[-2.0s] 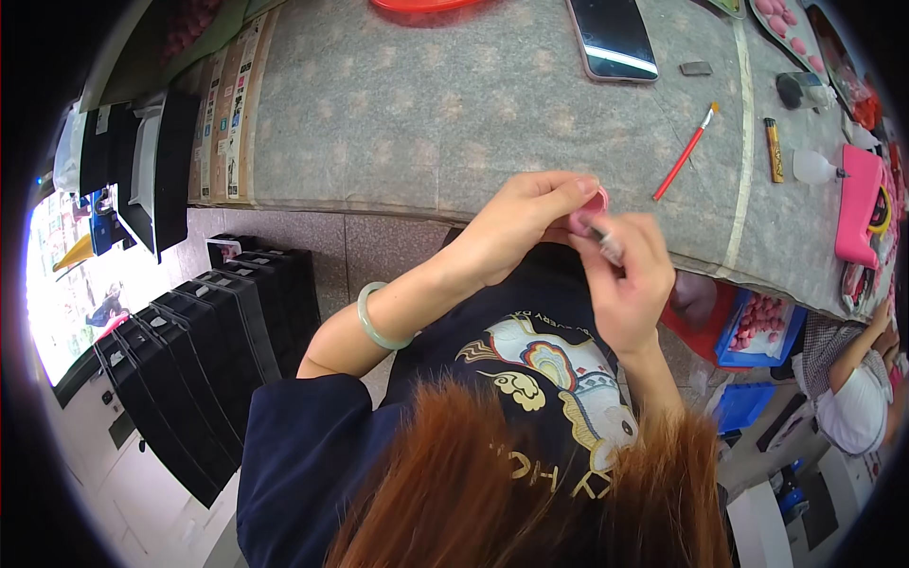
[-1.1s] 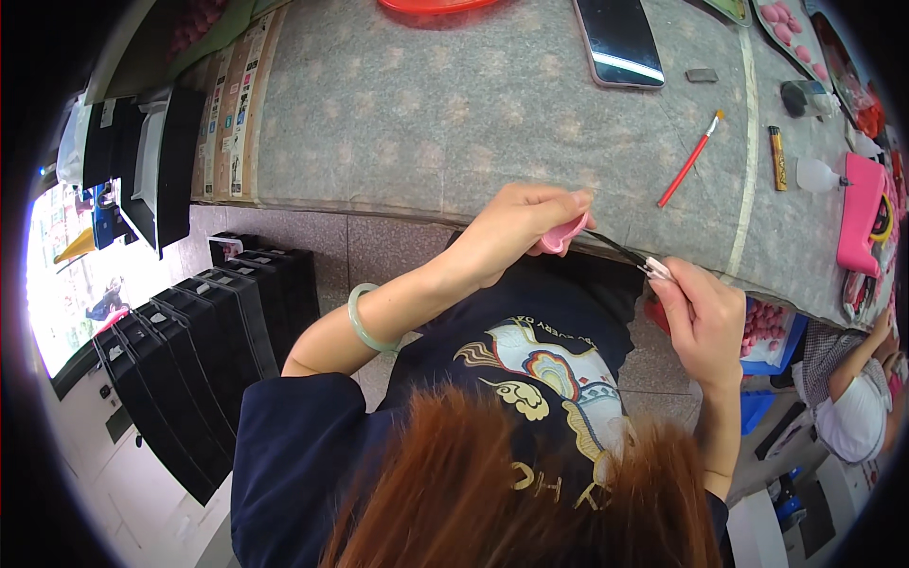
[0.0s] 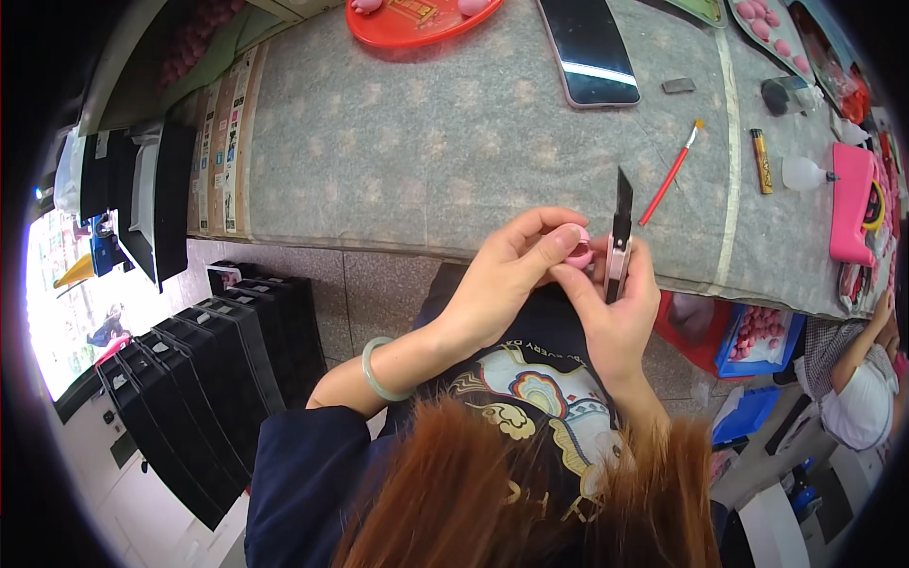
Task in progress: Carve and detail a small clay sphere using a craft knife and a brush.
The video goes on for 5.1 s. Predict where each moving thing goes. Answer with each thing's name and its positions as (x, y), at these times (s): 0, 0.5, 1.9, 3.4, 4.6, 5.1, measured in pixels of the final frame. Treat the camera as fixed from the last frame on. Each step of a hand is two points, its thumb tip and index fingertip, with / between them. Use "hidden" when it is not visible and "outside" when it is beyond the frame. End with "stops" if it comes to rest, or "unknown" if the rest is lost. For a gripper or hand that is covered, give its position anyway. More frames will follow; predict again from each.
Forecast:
pink hollow sphere shell: (578, 251) (584, 268) (565, 232) (546, 255) (557, 247) (560, 246)
craft knife with black blade and pale pink handle: (619, 243) (625, 228) (655, 247) (599, 256) (577, 268) (577, 265)
left hand: (565, 228)/(582, 223) (583, 236)/(585, 244) (548, 214)/(579, 207) (560, 229)/(572, 245) (560, 223)/(576, 228) (561, 222)/(577, 227)
right hand: (559, 274)/(590, 245) (606, 239)/(586, 236) (641, 260)/(626, 238) (636, 278)/(616, 246) (605, 300)/(596, 270) (604, 293)/(596, 266)

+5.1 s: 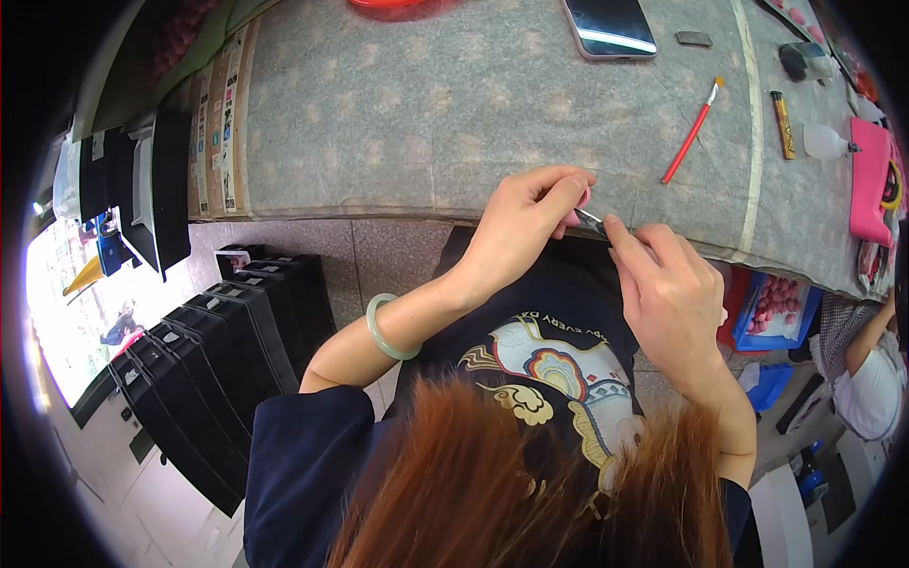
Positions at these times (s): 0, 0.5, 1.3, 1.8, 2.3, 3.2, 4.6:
craft knife with black blade and pale pink handle: (598, 226) (601, 225) (602, 222) (603, 220) (606, 220) (605, 214) (603, 204)

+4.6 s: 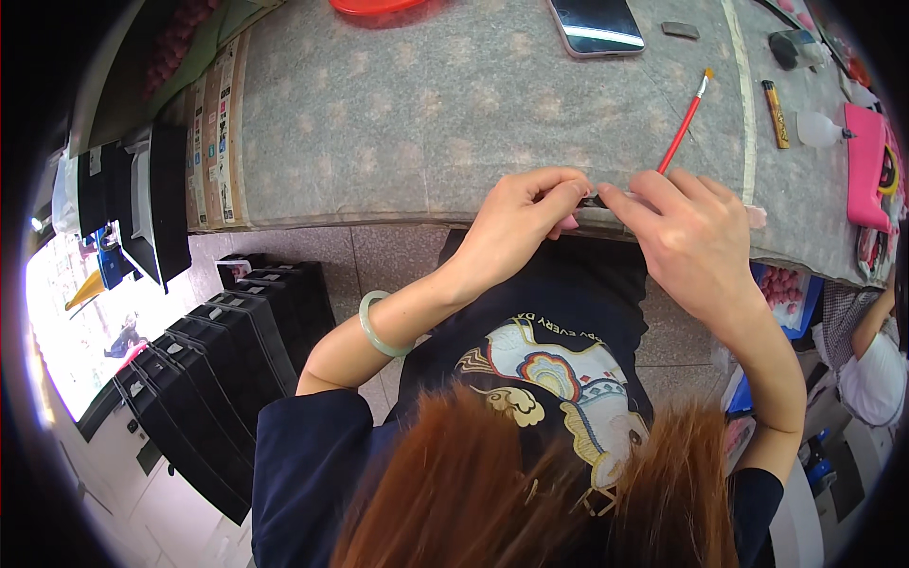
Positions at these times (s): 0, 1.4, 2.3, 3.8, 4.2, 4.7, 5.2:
pink hollow sphere shell: (571, 216) (571, 222) (572, 212) (550, 184) (559, 193) stops
craft knife with black blade and pale pink handle: (595, 202) (595, 203) (674, 207) (608, 209) (601, 200) (598, 201) (592, 206)
left hand: (582, 185)/(591, 196) (586, 191)/(595, 196) (581, 180)/(603, 199) (573, 210)/(566, 166) (573, 213)/(570, 176) stops
right hand: (648, 220)/(620, 192) (650, 208)/(621, 185) (700, 228)/(688, 202) (632, 219)/(624, 197) (624, 216)/(621, 202) (618, 220)/(614, 206) (613, 224)/(610, 210)

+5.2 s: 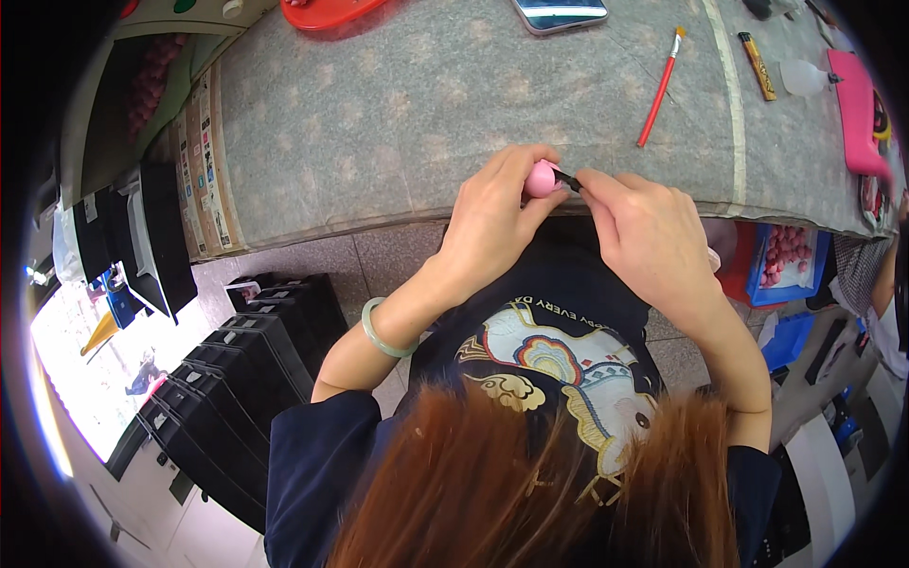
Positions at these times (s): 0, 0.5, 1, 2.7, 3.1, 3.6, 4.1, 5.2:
pink hollow sphere shell: (541, 177) (541, 174) (557, 186) (604, 229) (594, 207) (580, 166) (527, 141) (569, 164)
craft knife with black blade and pale pink handle: (572, 183) (576, 184) (717, 115) (694, 118) (694, 118) (694, 118) (723, 109) (604, 146)
left hand: (560, 194)/(550, 159) (559, 191)/(549, 157) (587, 219)/(574, 168) (576, 201)/(616, 210) (580, 214)/(581, 188) (570, 200)/(575, 161) (517, 156)/(528, 133) (558, 188)/(564, 169)
right hand: (600, 200)/(596, 186) (601, 198)/(599, 189) (714, 129)/(715, 98) (623, 238)/(612, 195) (604, 226)/(601, 183) (625, 171)/(618, 131) (724, 134)/(731, 112) (610, 151)/(593, 130)

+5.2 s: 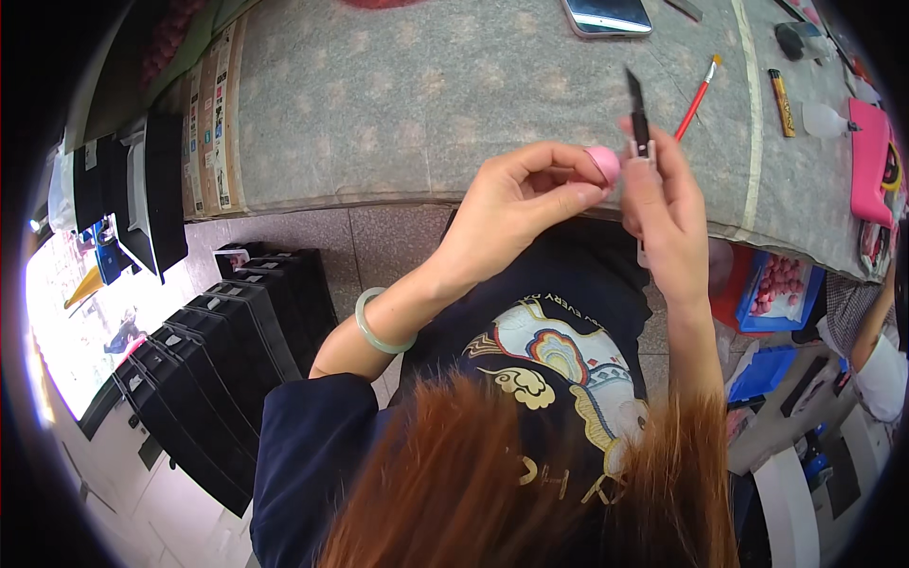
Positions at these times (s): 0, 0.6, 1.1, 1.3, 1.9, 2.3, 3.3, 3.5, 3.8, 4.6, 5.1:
pink hollow sphere shell: (599, 166) (551, 145) (552, 147) (553, 148) (554, 149) (555, 150) (554, 148) stops
craft knife with black blade and pale pink handle: (642, 153) (601, 185) (588, 185) (587, 183) (581, 179) (584, 178) (580, 171) (584, 170) (586, 172) (584, 163) (602, 178)
left hand: (586, 188)/(593, 170) (556, 169)/(557, 145) (551, 176)/(554, 146) (552, 178)/(555, 147) unknown
right hand: (640, 160)/(625, 137) (624, 208)/(609, 177) (618, 212)/(603, 181) (621, 210)/(606, 181) (618, 210)/(602, 180) (621, 209)/(603, 179) (621, 200)/(601, 169) (624, 199)/(603, 167) (626, 200)/(604, 168) (627, 199)/(606, 164) (631, 205)/(616, 173)

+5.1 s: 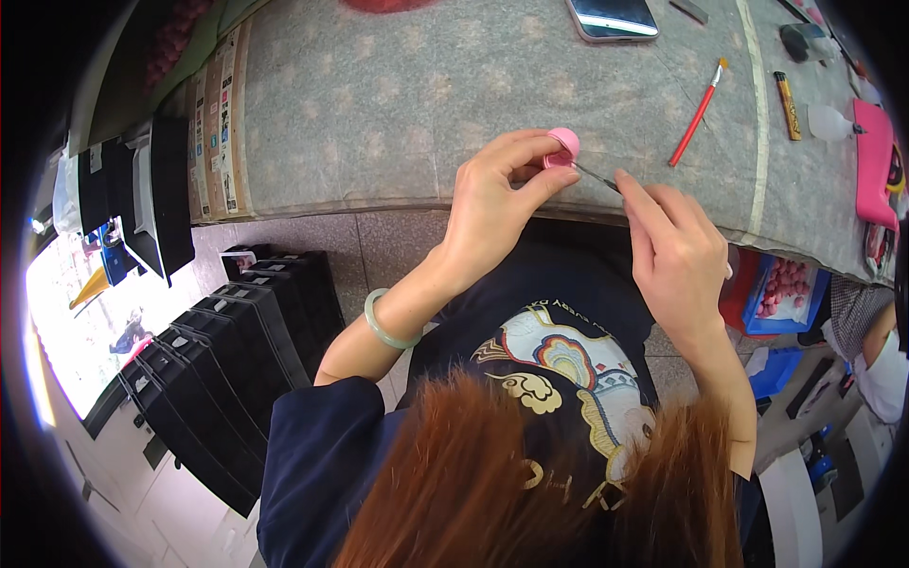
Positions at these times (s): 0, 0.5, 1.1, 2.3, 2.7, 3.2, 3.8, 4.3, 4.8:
pink hollow sphere shell: (561, 148) (562, 148) (561, 155) (587, 169) (570, 139) (604, 173) (578, 161) (556, 155) (557, 159)
craft knife with black blade and pale pink handle: (609, 185) (602, 175) (613, 196) (660, 223) (647, 221) (656, 189) (619, 171) (616, 206) (600, 200)
left hand: (560, 174)/(561, 148) (564, 177)/(562, 149) (561, 187)/(564, 155) (580, 212)/(589, 162) (561, 190)/(563, 147) (588, 201)/(599, 190) (568, 187)/(579, 165) (556, 184)/(555, 155) (557, 188)/(555, 158)
right hand: (638, 210)/(623, 179) (633, 202)/(619, 170) (637, 213)/(625, 193) (681, 244)/(675, 212) (675, 243)/(666, 212) (623, 185)/(607, 163) (593, 172)/(596, 146) (636, 220)/(626, 189) (621, 220)/(613, 190)

